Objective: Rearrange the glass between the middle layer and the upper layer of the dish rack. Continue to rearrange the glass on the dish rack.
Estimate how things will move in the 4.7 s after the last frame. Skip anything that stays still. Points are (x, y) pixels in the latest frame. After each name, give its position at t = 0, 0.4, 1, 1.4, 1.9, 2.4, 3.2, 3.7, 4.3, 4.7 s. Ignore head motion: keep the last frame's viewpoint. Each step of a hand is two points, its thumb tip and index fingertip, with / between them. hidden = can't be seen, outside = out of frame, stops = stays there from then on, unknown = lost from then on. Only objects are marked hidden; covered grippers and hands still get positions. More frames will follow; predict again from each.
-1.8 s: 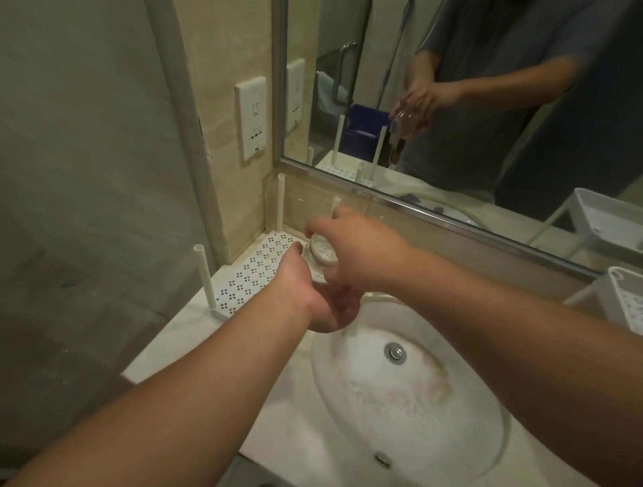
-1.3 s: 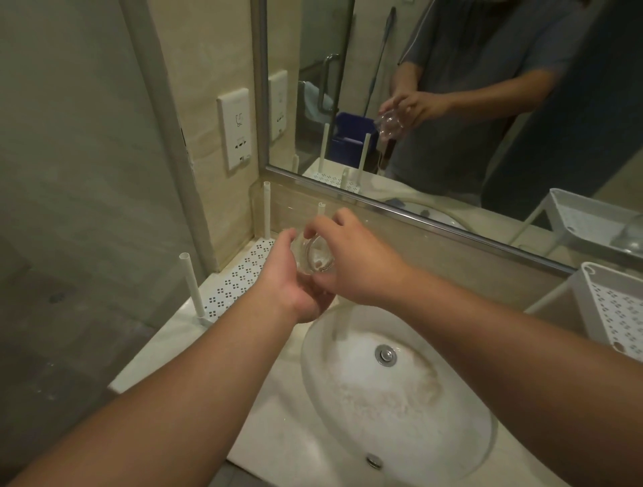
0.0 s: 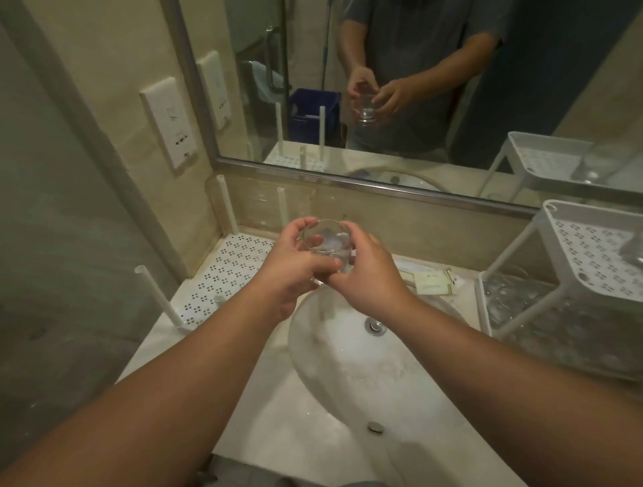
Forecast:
clear drinking glass: (334, 246) (436, 294) (573, 356) (626, 366) (604, 349) (587, 344) (575, 342) (573, 341) (596, 347) (596, 347)
clear drinking glass: (320, 244) (423, 290) (567, 349) (603, 355) (557, 337) (546, 334) (536, 329) (535, 327) (546, 334) (546, 334)
left hand: (338, 267)/(322, 220) (445, 313)/(430, 267) (607, 386)/(579, 333) (639, 371)/(600, 333) (577, 355)/(536, 319) (558, 356)/(537, 322) (544, 341)/(543, 309) (539, 341)/(546, 306) (577, 363)/(556, 328) (549, 379)/(529, 337)
right hand: (315, 270)/(334, 221) (416, 313)/(443, 269) (550, 376)/(576, 335) (595, 376)/(630, 347) (583, 356)/(619, 331) (569, 353)/(597, 328) (559, 353)/(590, 324) (561, 353)/(588, 320) (585, 371)/(612, 343) (566, 395)/(608, 354)

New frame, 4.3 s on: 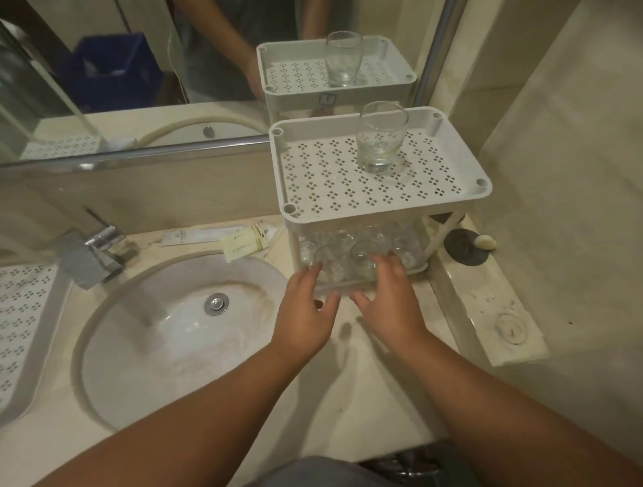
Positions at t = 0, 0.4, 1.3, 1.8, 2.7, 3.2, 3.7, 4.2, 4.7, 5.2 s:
clear drinking glass: hidden hidden (397, 264) (397, 264) (396, 261) (399, 279) (349, 227) (315, 160) (331, 165) (335, 165)
left hand: (334, 289)/(319, 259) (289, 325)/(274, 286) (325, 341)/(322, 307) (352, 321)/(355, 299) (349, 326)/(354, 315) (341, 323)/(345, 309) (331, 262)/(321, 206) (290, 203)/(290, 129) (308, 211)/(309, 135) (318, 253)/(329, 212)
right hand: (350, 290)/(370, 253) (319, 328)/(344, 274) (379, 312)/(384, 281) (401, 264)/(394, 242) (410, 257)/(407, 255) (409, 274)/(408, 273) (369, 234)/(364, 226) (324, 167)/(318, 154) (334, 172)/(330, 149) (358, 224)/(360, 209)

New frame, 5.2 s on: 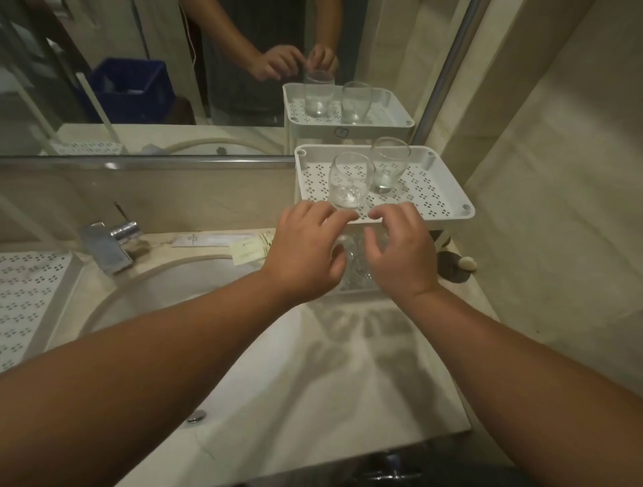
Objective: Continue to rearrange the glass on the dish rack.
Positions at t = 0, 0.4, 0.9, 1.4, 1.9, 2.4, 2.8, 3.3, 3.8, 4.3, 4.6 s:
clear drinking glass: (344, 248) (344, 248) (345, 247) (344, 247) (343, 246) (351, 245) (369, 259) (396, 268) (426, 197) (424, 179) (420, 183)
left hand: (337, 248)/(348, 215) (337, 288)/(342, 266) (339, 293)/(341, 267) (331, 293)/(328, 276) (332, 293)/(329, 275) (336, 294)/(329, 263) (348, 292)/(345, 249) (366, 309)/(375, 256) (400, 243)/(398, 191) (421, 209)/(402, 187) (420, 216)/(401, 188)
right hand: (371, 227)/(373, 215) (379, 279)/(378, 269) (352, 253)/(346, 247) (351, 254)/(345, 251) (350, 251)/(345, 249) (364, 252)/(355, 241) (382, 259)/(375, 257) (411, 285)/(403, 282) (439, 215)/(429, 212) (433, 189)/(422, 190) (427, 192)/(417, 193)

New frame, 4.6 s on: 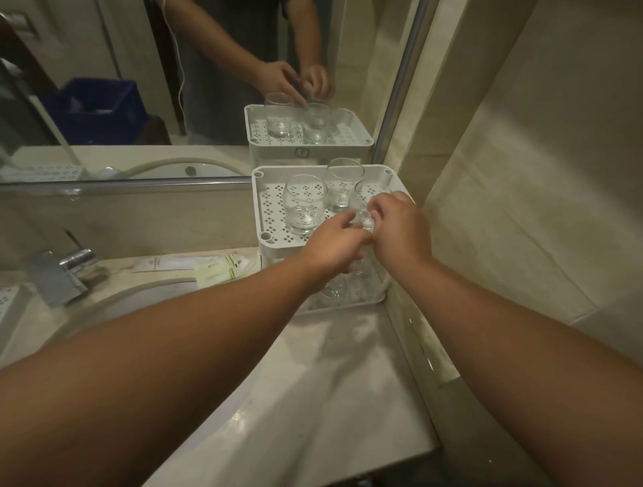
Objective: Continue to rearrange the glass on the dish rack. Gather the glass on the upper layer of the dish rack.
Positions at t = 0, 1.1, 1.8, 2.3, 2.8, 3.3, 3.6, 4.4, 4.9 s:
clear drinking glass: hidden (298, 289) (298, 289) (293, 293) (260, 255) (252, 145) (269, 120) (302, 167) (301, 174)
clear drinking glass: (369, 205) (353, 211) stops
left hand: (370, 237)/(354, 208) (283, 319)/(292, 288) (275, 326)/(272, 299) (285, 324)/(268, 278) (262, 290)/(230, 228) (261, 172)/(224, 122) (265, 150)/(248, 102) (286, 141)/(280, 135) (295, 156)/(284, 158)
right hand: (378, 212)/(369, 213) (307, 299)/(300, 286) (299, 305)/(295, 303) (295, 311)/(296, 311) (254, 281)/(252, 277) (251, 152)/(250, 149) (275, 124)/(274, 122) (303, 160)/(303, 159) (305, 166)/(304, 170)

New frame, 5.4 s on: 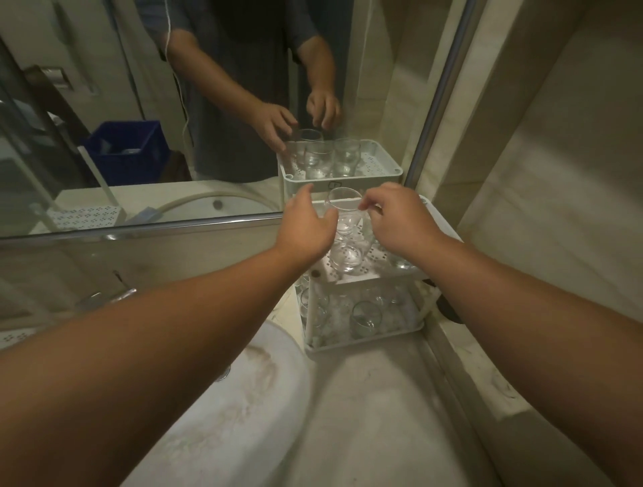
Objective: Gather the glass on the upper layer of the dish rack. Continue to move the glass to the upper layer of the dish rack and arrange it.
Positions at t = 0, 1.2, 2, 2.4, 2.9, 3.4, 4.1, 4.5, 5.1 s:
clear drinking glass: hidden hidden (389, 299) (401, 308) (390, 313) (394, 264) (411, 195) (397, 213) (383, 235)
left hand: (333, 205)/(309, 182) (364, 341)/(359, 313) (350, 339)/(341, 318) (349, 350)/(345, 325) (373, 353)/(364, 302) (400, 295)/(379, 227) (395, 223)/(390, 169) (359, 234)/(355, 210) (337, 235)/(333, 239)
right hand: (371, 203)/(359, 205) (386, 315)/(372, 290) (385, 290)/(383, 291) (422, 315)/(407, 307) (405, 338)/(400, 340) (414, 291)/(408, 288) (429, 212)/(427, 208) (414, 230)/(412, 229) (395, 240)/(391, 240)

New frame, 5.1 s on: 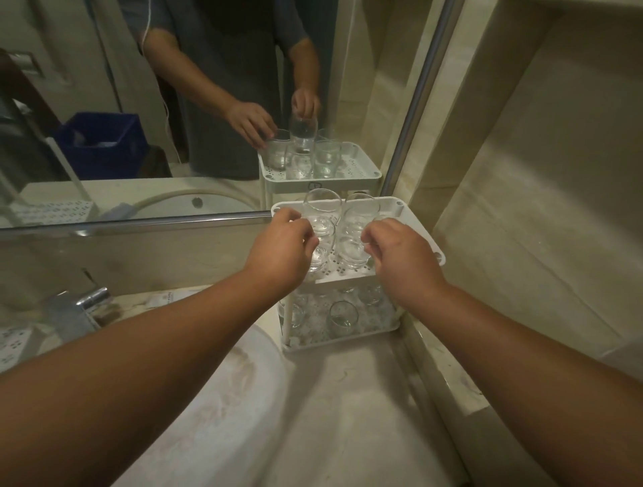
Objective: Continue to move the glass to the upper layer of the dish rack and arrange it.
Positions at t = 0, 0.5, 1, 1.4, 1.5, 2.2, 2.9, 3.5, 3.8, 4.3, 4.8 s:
clear drinking glass: (385, 245) (385, 245) (385, 245) (394, 237) (394, 236) (395, 217) (389, 201) stops
clear drinking glass: (359, 237) (350, 246) (357, 244) (357, 244) (357, 244) (357, 244) (357, 244) (352, 241) (350, 247) (393, 241) (414, 242)
left hand: (314, 236)/(310, 240) (316, 244)/(310, 228) (364, 252)/(355, 213) (371, 250)/(360, 209) (370, 250)/(361, 212) (367, 252)/(361, 210) (366, 251)/(358, 216) (341, 248)/(338, 204) (323, 243)/(309, 208) (316, 244)/(310, 228) (327, 242)/(307, 210)
right hand: (369, 242)/(365, 242) (358, 253)/(353, 240) (396, 244)/(401, 202) (387, 243)/(400, 200) (383, 241)/(395, 200) (391, 215)/(405, 184) (383, 203)/(393, 178) (344, 235)/(356, 204) (336, 254)/(355, 214) (381, 246)/(406, 211) (401, 246)/(427, 219)

